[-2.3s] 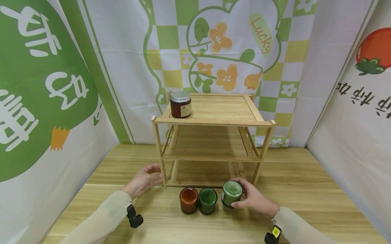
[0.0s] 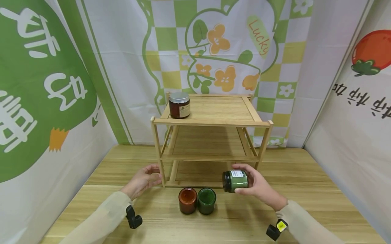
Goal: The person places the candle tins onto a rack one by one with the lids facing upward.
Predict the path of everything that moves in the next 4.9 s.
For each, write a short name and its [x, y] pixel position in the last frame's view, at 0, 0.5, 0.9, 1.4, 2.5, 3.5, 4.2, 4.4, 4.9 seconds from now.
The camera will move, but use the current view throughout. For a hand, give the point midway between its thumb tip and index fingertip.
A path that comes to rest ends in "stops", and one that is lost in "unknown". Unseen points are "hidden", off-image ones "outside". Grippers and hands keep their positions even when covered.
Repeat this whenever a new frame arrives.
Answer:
light green candle jar with black lid: [235, 181] [236, 177] [237, 169] [237, 162] [237, 160] [236, 152] [229, 129] [225, 120] [219, 103]
right hand: [227, 176] [228, 173] [230, 165] [229, 159] [230, 157] [230, 148] [225, 126] [221, 117] [216, 101]

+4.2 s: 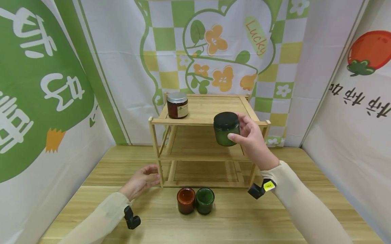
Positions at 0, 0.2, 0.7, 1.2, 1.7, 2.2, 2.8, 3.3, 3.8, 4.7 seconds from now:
light green candle jar with black lid: [227, 129] [223, 120] [217, 103] [213, 97] [207, 95] [204, 94] [201, 99] [200, 101] [199, 102] [198, 105]
right hand: [223, 126] [219, 117] [214, 101] [210, 95] [205, 92] [201, 92] [197, 96] [196, 98] [196, 100] [195, 103]

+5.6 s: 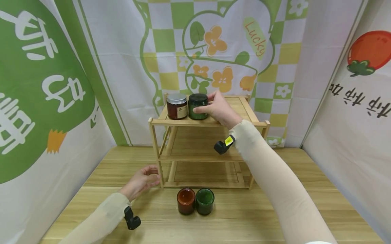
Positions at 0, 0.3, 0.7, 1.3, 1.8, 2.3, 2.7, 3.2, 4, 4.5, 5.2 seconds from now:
right hand: [195, 105] [196, 104] [206, 96] [214, 119] [214, 159] [210, 182] [208, 191] [204, 197] [202, 199] stops

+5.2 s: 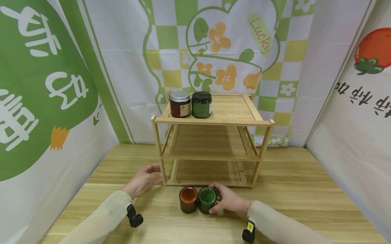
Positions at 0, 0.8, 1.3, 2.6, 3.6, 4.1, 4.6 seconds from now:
dark green candle jar with black lid: [207, 200] [208, 199] [211, 196] [216, 190] [217, 191] [220, 186] [224, 179]
right hand: [202, 198] [202, 198] [205, 193] [210, 187] [212, 185] [214, 181] [218, 175]

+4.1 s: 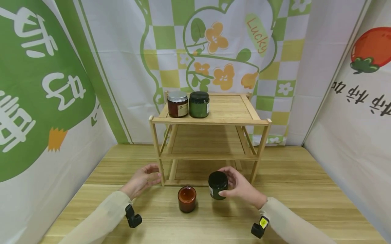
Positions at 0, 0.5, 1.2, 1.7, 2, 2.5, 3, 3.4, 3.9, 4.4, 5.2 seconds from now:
dark green candle jar with black lid: [218, 185] [222, 179] [231, 165] [236, 151] [236, 142] [236, 127] [235, 114] [230, 104] [225, 97] [224, 98] [221, 103]
right hand: [213, 180] [216, 174] [226, 162] [231, 147] [231, 139] [232, 125] [230, 111] [225, 101] [221, 93] [219, 95] [218, 100]

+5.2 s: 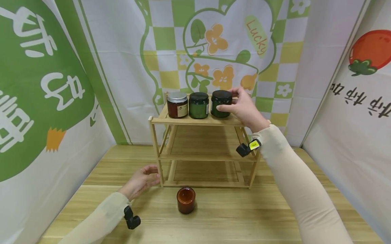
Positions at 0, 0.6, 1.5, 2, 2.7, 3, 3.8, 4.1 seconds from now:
right hand: [218, 101] [216, 103] [215, 103] [228, 91] [226, 129] [215, 150] [195, 181] [192, 184]

